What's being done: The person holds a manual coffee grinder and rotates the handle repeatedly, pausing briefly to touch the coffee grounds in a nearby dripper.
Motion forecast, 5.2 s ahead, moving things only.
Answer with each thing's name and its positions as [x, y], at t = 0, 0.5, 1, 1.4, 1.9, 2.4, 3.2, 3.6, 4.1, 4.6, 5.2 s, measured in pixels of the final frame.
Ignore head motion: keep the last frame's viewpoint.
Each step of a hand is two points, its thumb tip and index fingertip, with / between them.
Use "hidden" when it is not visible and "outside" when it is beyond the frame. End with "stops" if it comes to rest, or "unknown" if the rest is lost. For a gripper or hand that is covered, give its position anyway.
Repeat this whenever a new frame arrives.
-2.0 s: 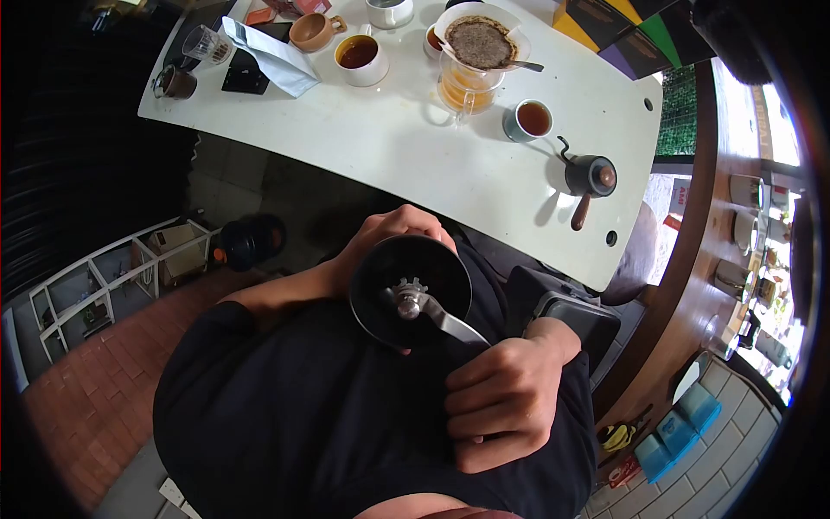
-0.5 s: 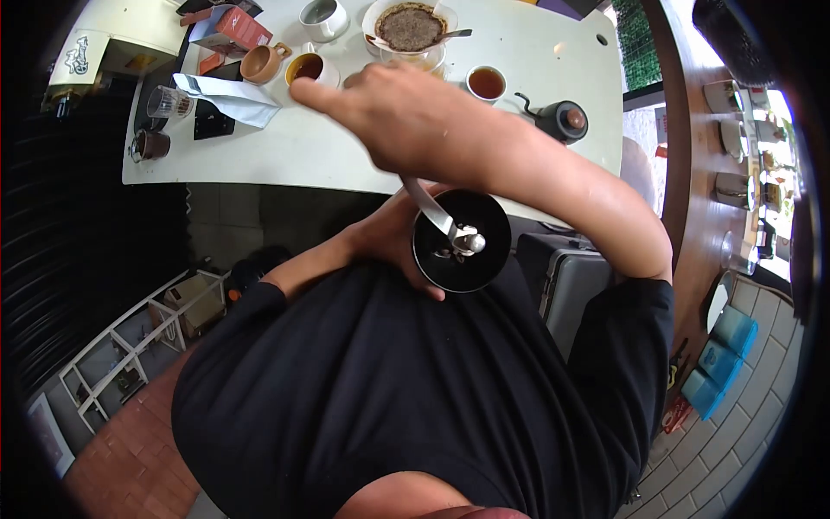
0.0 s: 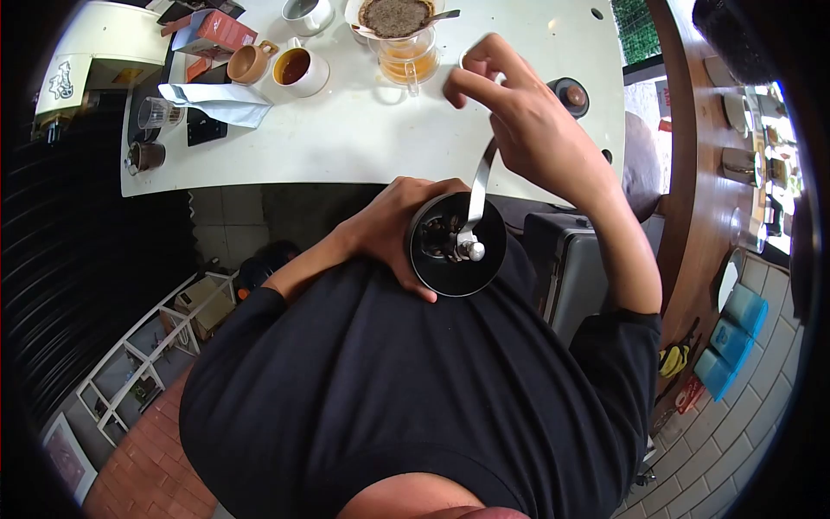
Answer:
black manual coffee grinder with metal crank: [456, 244] [428, 238] [421, 190] [454, 215] [406, 251] [390, 210] [424, 206] [451, 204] [441, 244] [433, 244] [412, 234]
left hand: [433, 298]/[471, 210] [422, 290]/[439, 197] [420, 240]/[432, 161] [456, 232]/[455, 185] [414, 304]/[410, 218] [409, 265]/[395, 169] [438, 246]/[435, 181] [441, 293]/[442, 212] [418, 297]/[446, 223] [416, 294]/[446, 216] [391, 271]/[425, 208]
right hand: [505, 106]/[464, 97] [521, 247]/[493, 240] [490, 246]/[474, 246] [357, 335]/[350, 322] [461, 167]/[424, 164] [501, 229]/[451, 214] [392, 351]/[374, 338] [315, 318]/[312, 308] [342, 166]/[343, 168] [469, 140]/[438, 139] [505, 258]/[462, 231]

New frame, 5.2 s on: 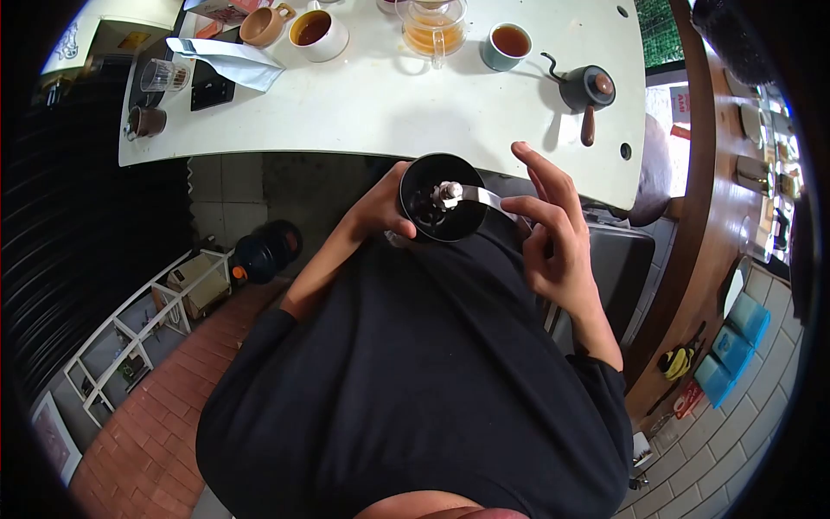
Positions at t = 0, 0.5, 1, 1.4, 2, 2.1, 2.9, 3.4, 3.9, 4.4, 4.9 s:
black manual coffee grinder with metal crank: [441, 201] [431, 197] [456, 179] [447, 170] [506, 153] [501, 151] [455, 139] [440, 232] [462, 223] [435, 165] [465, 245]
left hand: [416, 240]/[451, 178] [402, 231]/[440, 160] [417, 192]/[453, 126] [437, 215]/[431, 139] [501, 212]/[472, 108] [504, 226]/[471, 76] [616, 205]/[609, 192] [575, 210]/[567, 196] [604, 145]/[593, 114] [602, 162]/[594, 151] [582, 205]/[582, 191]
right hand: [541, 235]/[504, 197] [529, 250]/[505, 232] [544, 130]/[424, 116] [530, 162]/[431, 104] [480, 218]/[473, 147] [484, 212]/[477, 143] [434, 230]/[412, 167] [436, 247]/[412, 200] unknown

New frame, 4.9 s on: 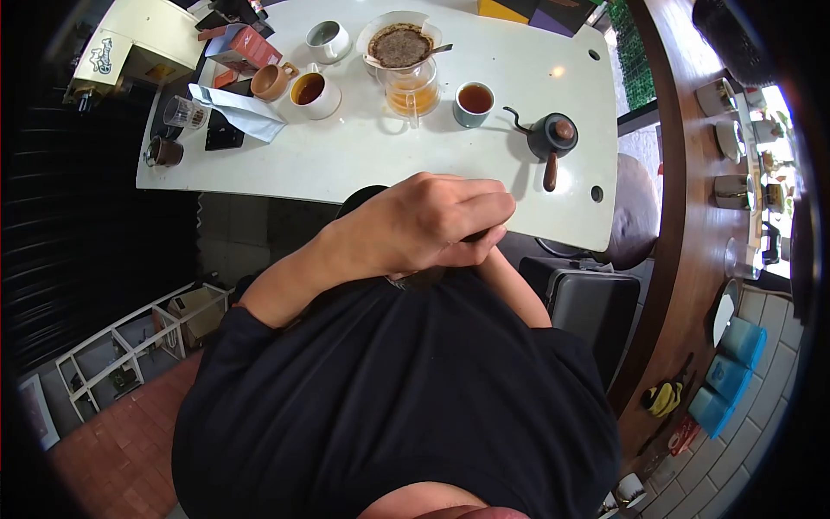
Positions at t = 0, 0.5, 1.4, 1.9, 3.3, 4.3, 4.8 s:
black manual coffee grinder with metal crank: [405, 276] [406, 264] [423, 170] [411, 183] [415, 176] [424, 200] [410, 218]
left hand: [493, 234]/[488, 221] [469, 228]/[456, 220] [460, 232]/[403, 115] [564, 234]/[554, 210] [576, 215]/[571, 191] [295, 195]/[310, 188] [271, 156]/[280, 144]
right hand: [387, 241]/[384, 200] [385, 227]/[382, 186] [396, 195]/[408, 158] [428, 210]/[425, 178] [446, 233]/[423, 195] [419, 248]/[396, 192] [408, 263]/[390, 196]

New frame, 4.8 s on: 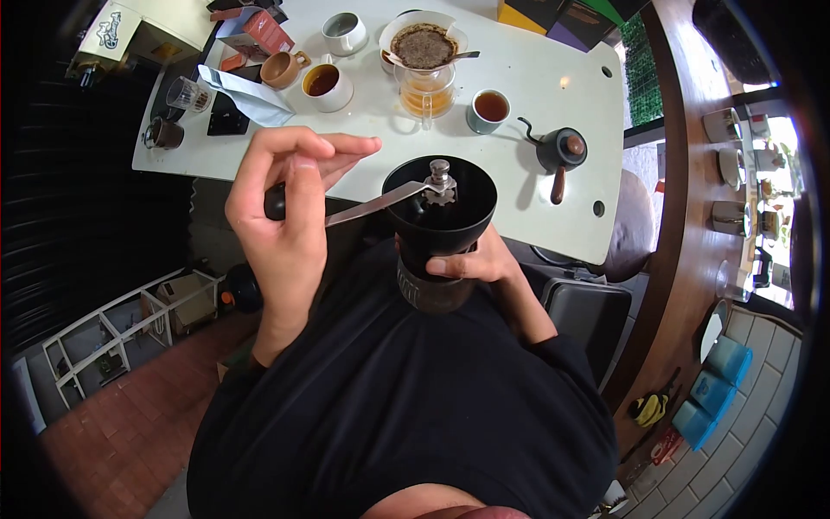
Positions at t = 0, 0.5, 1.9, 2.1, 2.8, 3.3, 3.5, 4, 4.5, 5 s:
black manual coffee grinder with metal crank: [438, 228] [426, 232] [417, 251] [359, 271] [348, 286] [370, 214] [401, 221] [372, 232] [373, 190] [401, 209]
left hand: [304, 153]/[316, 141] [289, 156]/[370, 134] [342, 67]/[345, 94] [391, 57]/[393, 85] [563, 299]/[537, 293] [407, 414]/[420, 397] [295, 349]/[300, 321] [355, 81]/[358, 99] [549, 336]/[529, 314] [322, 372]/[328, 352]
right hand: [428, 271]/[409, 201] [409, 270]/[408, 198] [406, 290]/[382, 236] [377, 321]/[353, 267] [385, 300]/[346, 240] [394, 278]/[356, 207] [412, 280]/[371, 212] [380, 281]/[355, 231] [395, 283]/[352, 226] [411, 264]/[364, 205]

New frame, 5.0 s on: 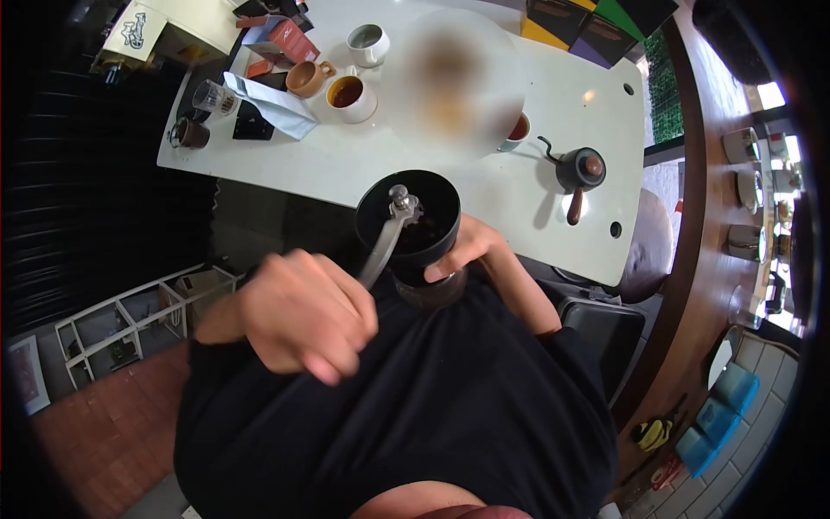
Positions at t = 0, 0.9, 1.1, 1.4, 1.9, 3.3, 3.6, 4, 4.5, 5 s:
black manual coffee grinder with metal crank: [412, 231] [386, 264] [377, 265] [376, 279] [395, 266] [454, 261] [449, 270] [443, 244] [432, 226] [437, 228]
left hand: [325, 381]/[334, 363] [365, 98]/[372, 120] [507, 126]/[492, 143] [587, 247]/[549, 251] [580, 150]/[550, 176] [588, 237]/[566, 235] [585, 266]/[559, 254] [586, 226]/[562, 222] [551, 222]/[552, 216] [552, 308]/[542, 299]
right hand: [423, 282]/[381, 221] [402, 310]/[377, 260] [383, 311]/[353, 251] [386, 328]/[349, 272] [393, 309]/[383, 231] [433, 270]/[446, 219] [428, 287]/[430, 235] [431, 267]/[417, 226] [444, 288]/[434, 246] [431, 260]/[414, 212]

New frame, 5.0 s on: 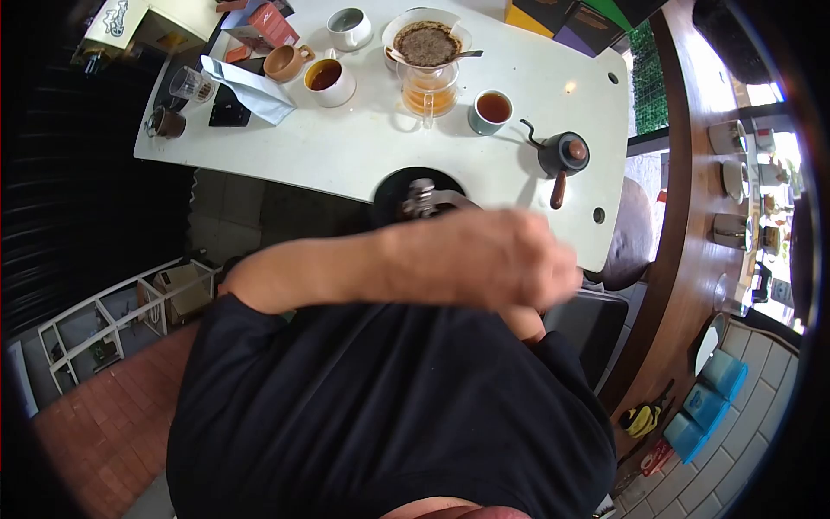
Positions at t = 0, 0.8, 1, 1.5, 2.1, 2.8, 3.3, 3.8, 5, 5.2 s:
black manual coffee grinder with metal crank: [416, 208] [405, 208] [409, 210] [411, 221] [386, 240] [383, 219] [378, 215] [348, 244] [369, 173] [358, 167]
left hand: [541, 290]/[530, 279] [396, 314]/[359, 289] [353, 286]/[337, 276] [303, 112]/[313, 150] [559, 214]/[510, 214] [355, 389]/[338, 351] [262, 225]/[260, 206] [429, 98]/[437, 102] [386, 224]/[389, 167] [376, 213]/[375, 155]
right hand: [411, 242]/[392, 193] [407, 256]/[386, 191] [411, 257]/[389, 192] [405, 273]/[383, 201] [386, 292]/[359, 224] [393, 271]/[364, 210] [395, 275]/[369, 218] [370, 297]/[336, 252] [346, 219]/[389, 148] [366, 203]/[395, 136]

